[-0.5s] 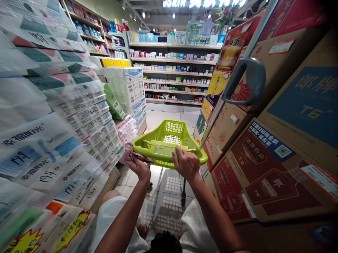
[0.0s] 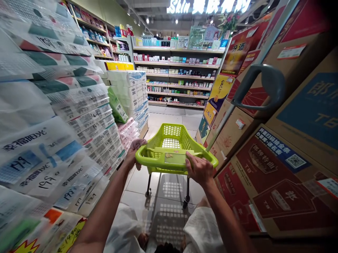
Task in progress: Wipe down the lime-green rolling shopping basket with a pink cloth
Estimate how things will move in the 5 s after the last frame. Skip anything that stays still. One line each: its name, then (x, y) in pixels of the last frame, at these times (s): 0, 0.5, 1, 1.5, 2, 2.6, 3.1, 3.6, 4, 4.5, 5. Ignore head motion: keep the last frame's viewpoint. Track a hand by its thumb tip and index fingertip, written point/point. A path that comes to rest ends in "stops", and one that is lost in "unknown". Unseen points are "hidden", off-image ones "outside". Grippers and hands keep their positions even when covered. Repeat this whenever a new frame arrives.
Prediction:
lime-green rolling shopping basket: (173, 150) (172, 151) (172, 152) (172, 151) (173, 151) (174, 148) (177, 146) (177, 149) (177, 151) (176, 154) (169, 156)
pink cloth: (136, 146) (140, 160) (140, 150) (135, 164) (138, 180) (148, 161) (153, 150) (143, 146) (146, 152) hidden hidden
left hand: (144, 144)/(142, 142) (139, 165)/(141, 164) (139, 149)/(141, 152) (135, 168)/(138, 166) (142, 181)/(148, 182) (163, 163)/(164, 158) (168, 154)/(161, 156) (174, 159)/(161, 159) (170, 176)/(161, 163) (169, 166)/(162, 164) unknown
right hand: (187, 159)/(186, 153) (196, 159)/(190, 153) (196, 160)/(190, 153) (198, 160)/(191, 154) (197, 161)/(192, 154) (192, 156)/(188, 150) (192, 153)/(189, 147) (194, 156)/(190, 149) (194, 157)/(190, 150) (192, 160)/(189, 152) (188, 164)/(184, 156)

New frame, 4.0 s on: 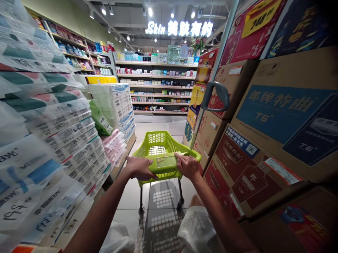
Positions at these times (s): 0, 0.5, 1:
lime-green rolling shopping basket: (163, 156) (161, 159) (155, 162)
left hand: (157, 181)/(149, 171) (155, 172)/(149, 171) unknown
right hand: (178, 160)/(174, 154) (176, 162)/(173, 156) (173, 167)/(169, 160)

